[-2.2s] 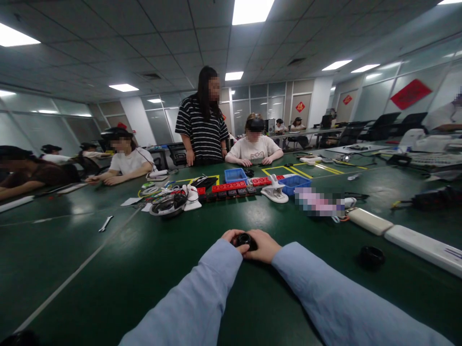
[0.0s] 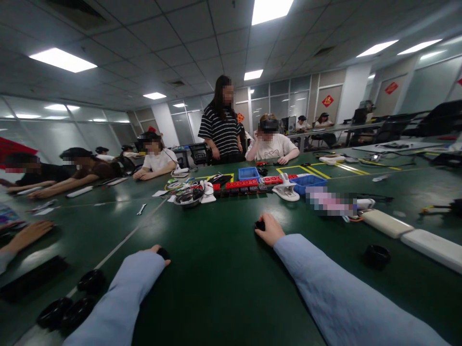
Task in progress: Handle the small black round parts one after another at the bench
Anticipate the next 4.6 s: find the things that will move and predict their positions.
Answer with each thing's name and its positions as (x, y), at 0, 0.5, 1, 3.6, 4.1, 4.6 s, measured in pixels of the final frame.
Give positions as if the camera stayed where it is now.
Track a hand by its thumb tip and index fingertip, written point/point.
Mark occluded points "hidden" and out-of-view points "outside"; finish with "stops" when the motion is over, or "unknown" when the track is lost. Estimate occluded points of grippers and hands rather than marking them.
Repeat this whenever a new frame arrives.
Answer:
black round ring part: (164, 254) (144, 262) (117, 274) stops
black round ring part: (92, 281) (92, 281) (92, 281) (109, 259) (116, 264) (122, 264)
small black round insert: (260, 226) (260, 226) (259, 227) (253, 238) stops
left hand: (166, 259)/(160, 250) (124, 276)/(117, 269) (204, 257)/(199, 239) (118, 262)/(109, 252) (119, 269)/(115, 256) (126, 267)/(122, 261)
right hand: (258, 230)/(260, 223) (259, 231)/(260, 224) (257, 232)/(257, 225) (250, 245)/(245, 233) (250, 245)/(245, 239) (250, 245)/(245, 240)

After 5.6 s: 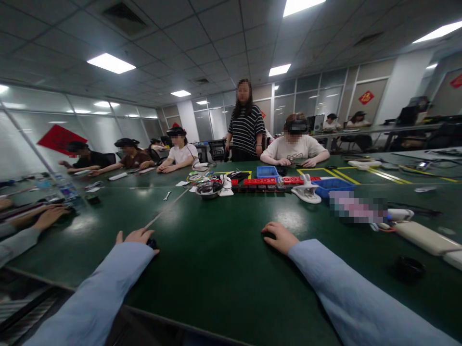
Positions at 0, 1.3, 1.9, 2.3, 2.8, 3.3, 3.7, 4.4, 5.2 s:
black round ring part: (409, 268) hidden (261, 218) (263, 214) (265, 216) stops
black round ring part: (152, 244) (132, 246) stops
left hand: (155, 247)/(154, 232) (279, 236)/(270, 219) (267, 228)/(263, 213) (271, 226)/(266, 208) (269, 224)/(268, 215) stops

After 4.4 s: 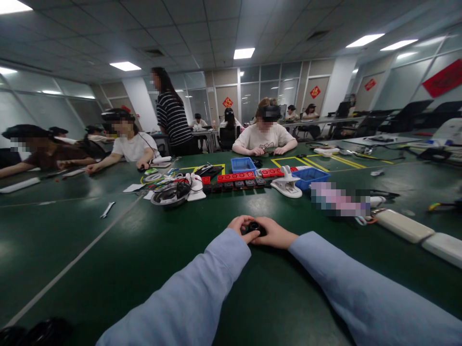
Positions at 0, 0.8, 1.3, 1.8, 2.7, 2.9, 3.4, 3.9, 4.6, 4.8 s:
right hand: (252, 241)/(247, 227) (249, 240)/(250, 227) (260, 243)/(251, 236) (253, 244)/(248, 228) (255, 243)/(249, 231) (258, 243)/(249, 232) (256, 244)/(254, 234) (254, 243)/(247, 230) (251, 239)/(255, 232) (253, 242)/(248, 228)

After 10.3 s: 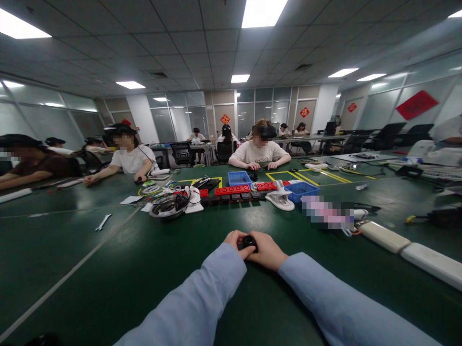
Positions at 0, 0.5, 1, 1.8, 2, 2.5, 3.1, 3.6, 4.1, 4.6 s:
right hand: (246, 254)/(247, 244) (254, 259)/(245, 246) (253, 258)/(246, 246) (252, 255)/(250, 248) (251, 255)/(251, 248) (246, 254)/(249, 244) (251, 256)/(250, 249) (246, 256)/(245, 241) (254, 260)/(252, 250) (246, 253)/(248, 243)

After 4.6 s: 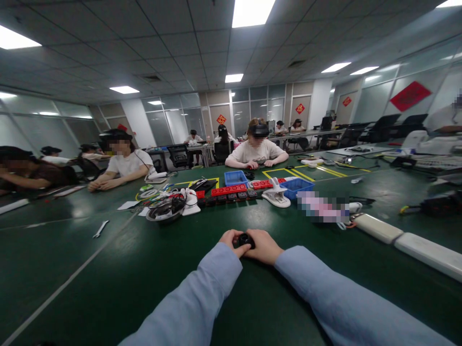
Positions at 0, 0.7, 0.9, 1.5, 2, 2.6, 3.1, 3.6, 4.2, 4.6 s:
right hand: (243, 252)/(245, 242) (252, 258)/(246, 250) (248, 256)/(247, 248) (250, 256)/(247, 249) (243, 251)/(247, 241) (250, 256)/(245, 247) (244, 252)/(247, 243) (245, 255)/(246, 247) stops

